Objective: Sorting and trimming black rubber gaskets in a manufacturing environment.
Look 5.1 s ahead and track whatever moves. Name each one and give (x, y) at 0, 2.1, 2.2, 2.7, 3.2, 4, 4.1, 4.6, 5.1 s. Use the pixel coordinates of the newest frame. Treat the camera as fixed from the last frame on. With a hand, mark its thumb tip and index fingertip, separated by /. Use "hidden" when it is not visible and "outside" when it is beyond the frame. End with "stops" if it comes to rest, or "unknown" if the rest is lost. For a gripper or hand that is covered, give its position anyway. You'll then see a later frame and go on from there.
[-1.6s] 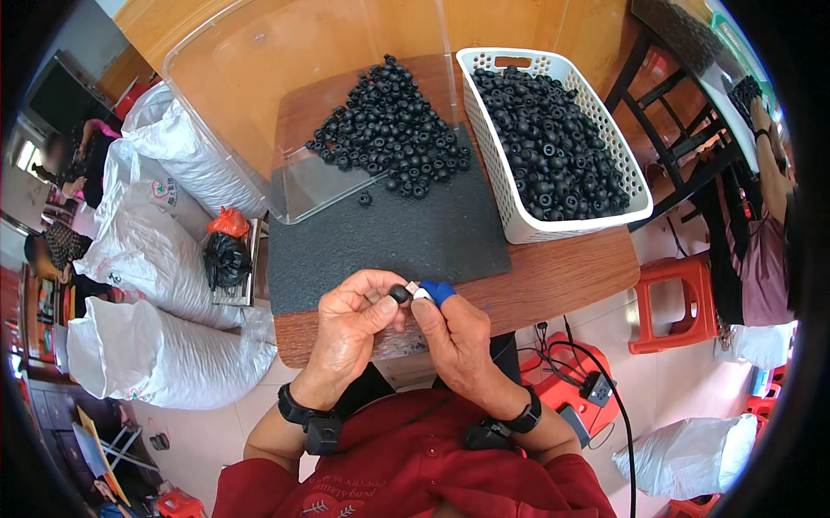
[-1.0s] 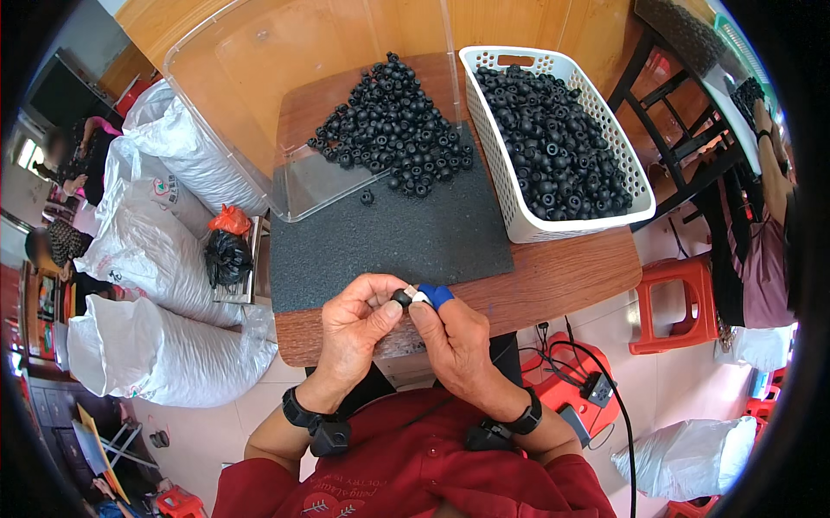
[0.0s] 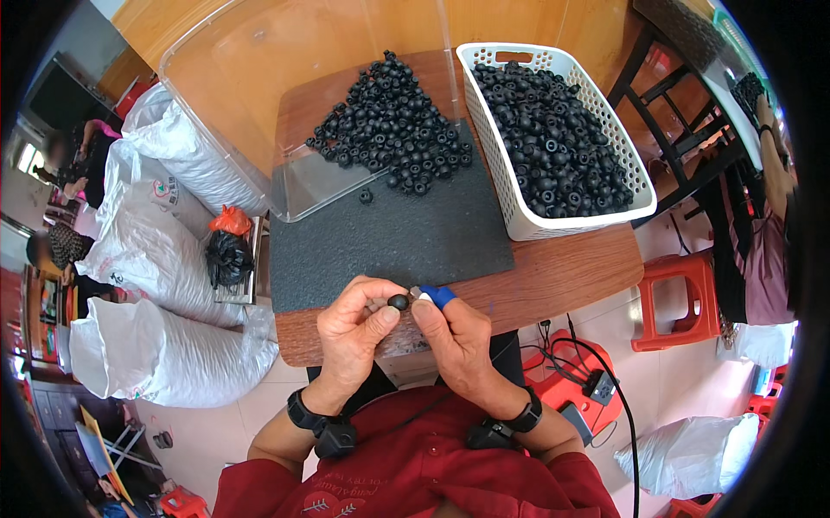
black rubber gasket: (398, 302) (411, 303) (412, 303) (444, 233) hidden hidden hidden hidden hidden
black rubber gasket: (366, 196) (366, 196) (366, 196) (366, 196) (366, 196) (360, 209) (361, 221) (391, 294) (395, 302)
left hand: (402, 310)/(401, 294) (404, 302)/(418, 296) (407, 303)/(419, 295) (444, 229)/(449, 221) (367, 155)/(372, 139) (359, 216)/(360, 205) (360, 229)/(360, 217) (391, 301)/(397, 284) (397, 309)/(400, 288)
right hand: (421, 306)/(419, 304) (424, 310)/(424, 313) (425, 310)/(424, 313) (433, 306)/(422, 309) (434, 306)/(424, 305) (436, 305)/(423, 305) (439, 303)/(424, 304) (420, 308)/(416, 304) (416, 311)/(415, 310)

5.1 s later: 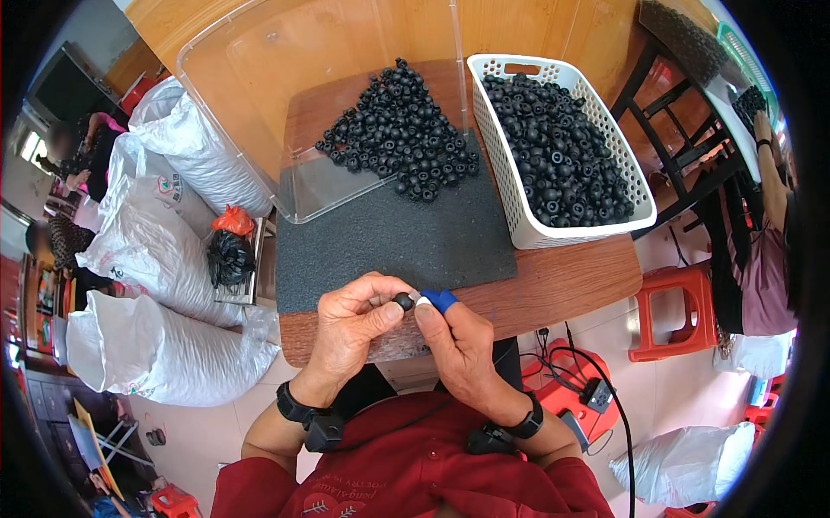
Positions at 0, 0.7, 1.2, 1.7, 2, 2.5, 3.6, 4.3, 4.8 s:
small white trimming knife: (421, 300) (420, 303) (422, 308) (432, 298) (424, 305) (428, 305) (446, 298) stops
left hand: (405, 309)/(408, 289) (406, 311)/(408, 294) (409, 316)/(410, 298) (403, 313)/(406, 297) (396, 314)/(407, 299) (406, 318)/(415, 304) (381, 186)/(387, 171) (398, 201)/(394, 189) (399, 213)/(396, 203)
right hand: (423, 311)/(422, 311) (420, 315)/(423, 315) (418, 316)/(423, 311) (431, 309)/(425, 314) (425, 315)/(423, 314) (418, 315)/(422, 314) (441, 308)/(438, 309) unknown

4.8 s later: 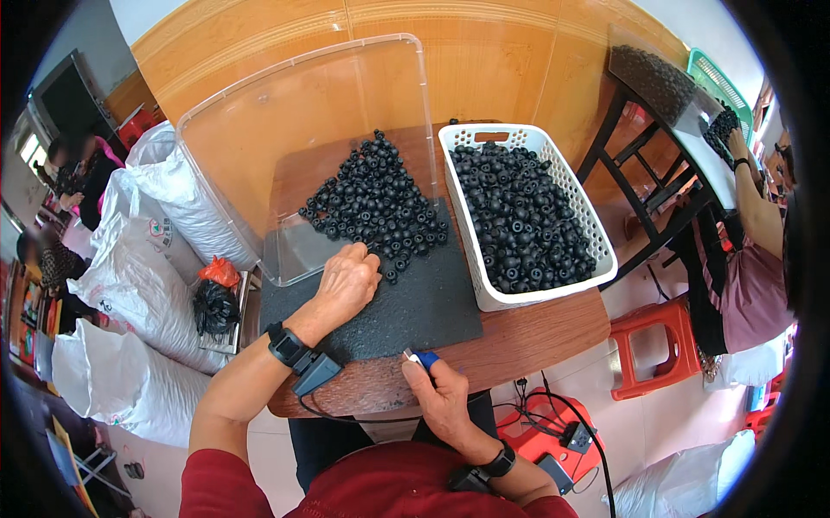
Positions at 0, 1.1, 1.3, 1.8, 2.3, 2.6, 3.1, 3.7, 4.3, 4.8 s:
small white trimming knife: (414, 357) (403, 352) (396, 354) (397, 357) (395, 364) (393, 374) (403, 362) (419, 354) stops
black rubber gasket: hidden (371, 341) (374, 349) (380, 355) (378, 361) (381, 368) (386, 364) hidden hidden hidden
black rubber gasket: (392, 276) (392, 276) (392, 276) (392, 276) (392, 276) (392, 276) (392, 276) hidden hidden (400, 298)
left hand: (375, 277)/(372, 267) (369, 346)/(374, 328) (372, 353)/(377, 336) (376, 358)/(381, 341) (375, 363)/(381, 349) (372, 363)/(382, 356) (383, 367)/(387, 354) (509, 220)/(518, 195) (393, 278)/(384, 269) (399, 308)/(396, 294)
right hand: (408, 367)/(412, 373) (398, 362)/(400, 359) (392, 364)/(395, 363) (391, 367)/(397, 371) (384, 372)/(401, 360) (383, 379)/(394, 374) (396, 369)/(398, 374) (415, 359)/(410, 367) stops

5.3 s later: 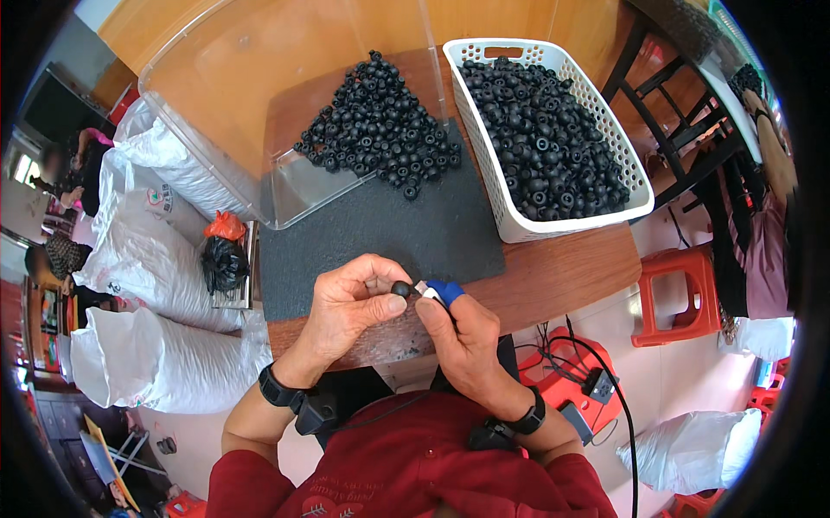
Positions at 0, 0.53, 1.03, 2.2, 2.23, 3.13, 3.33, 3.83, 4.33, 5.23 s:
small white trimming knife: (429, 293) (424, 302) (421, 310) (426, 305) (428, 305) (444, 298) (444, 297) (437, 262) (441, 215) (431, 141)
black rubber gasket: (401, 289) (401, 304) (399, 307) (403, 313) (404, 312) hidden hidden hidden hidden hidden
left hand: (406, 303)/(404, 279) (407, 317)/(410, 297) (401, 318)/(409, 299) (403, 317)/(413, 302) (406, 319)/(414, 303) (442, 152)/(452, 126) (338, 159)/(335, 144) (333, 153)/(301, 141) (342, 137)/(325, 131) (348, 137)/(326, 125)
right hand: (423, 304)/(428, 294) (414, 312)/(427, 306) (405, 323)/(424, 311) (415, 315)/(426, 321) (414, 315)/(426, 322) (437, 308)/(430, 312) (436, 306)/(434, 314) (433, 274)/(435, 253) (435, 227)/(448, 237) (430, 151)/(441, 150)

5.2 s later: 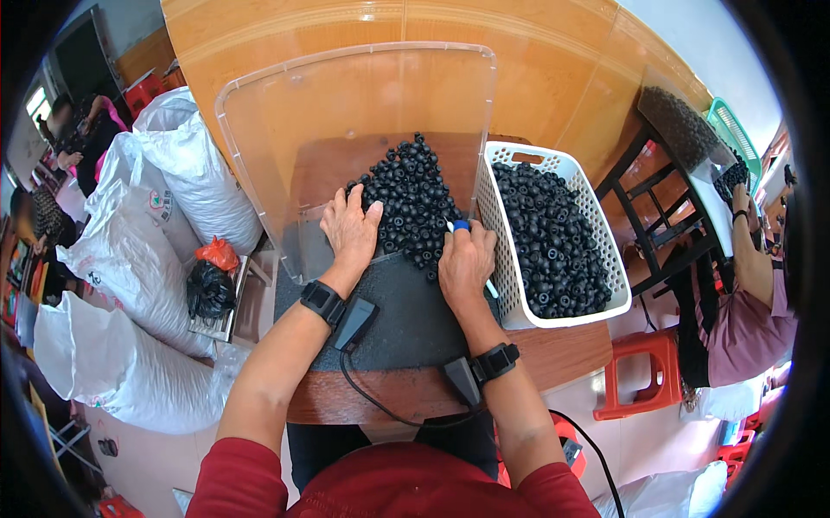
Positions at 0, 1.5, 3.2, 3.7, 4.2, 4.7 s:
small white trimming knife: (451, 228) (419, 220) (459, 303) (451, 346) (449, 365) (439, 371)
bunch of black rubber gaskets: (411, 224) (403, 261) (408, 286) (422, 284) stops
black rubber gasket: hidden hidden hidden (380, 332) (414, 363) (420, 372)
left hand: (376, 206)/(356, 188) (391, 225)/(385, 213) (374, 312)/(380, 298) (393, 346)/(387, 327) (424, 376)/(419, 356) (428, 387)/(428, 361)
right hand: (449, 236)/(458, 237) (415, 230)/(424, 223) (453, 315)/(457, 295) (448, 357)/(447, 345) (454, 373)/(446, 354) (442, 381)/(443, 370)

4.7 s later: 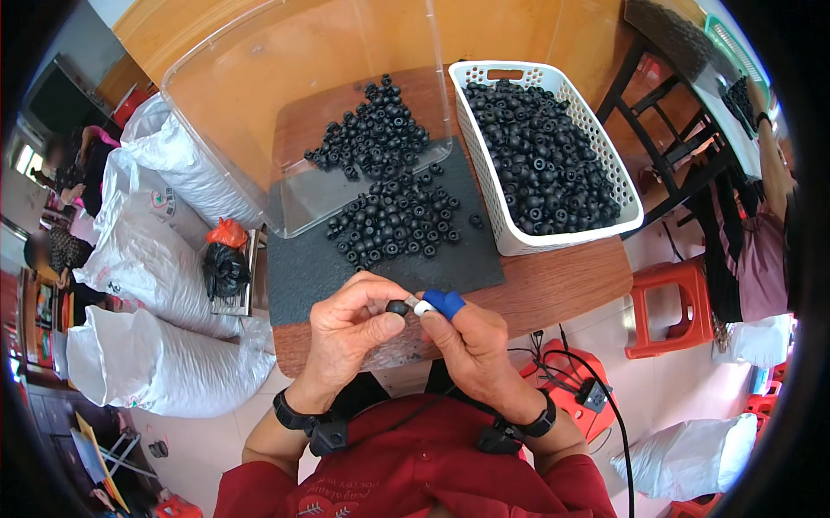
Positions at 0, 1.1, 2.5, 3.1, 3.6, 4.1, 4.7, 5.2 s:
small white trimming knife: (421, 307) (424, 313) (432, 311) (451, 308) (454, 307) (449, 310) (439, 302) (417, 299)
black rubber gasket: (397, 308) (402, 315) (403, 319) (459, 240) hidden hidden hidden hidden
left hand: (407, 324)/(406, 296) (404, 325)/(411, 303) (405, 326)/(414, 306) (447, 237)/(456, 230) (394, 210)/(397, 196) (399, 259)/(397, 236) (390, 277)/(400, 273) (378, 278)/(406, 288)
right hand: (426, 317)/(427, 304) (426, 320)/(433, 324) (416, 321)/(426, 319) (439, 317)/(435, 320) (443, 317)/(437, 313) (438, 321)/(433, 318) (432, 315)/(430, 315) (417, 311)/(419, 316)

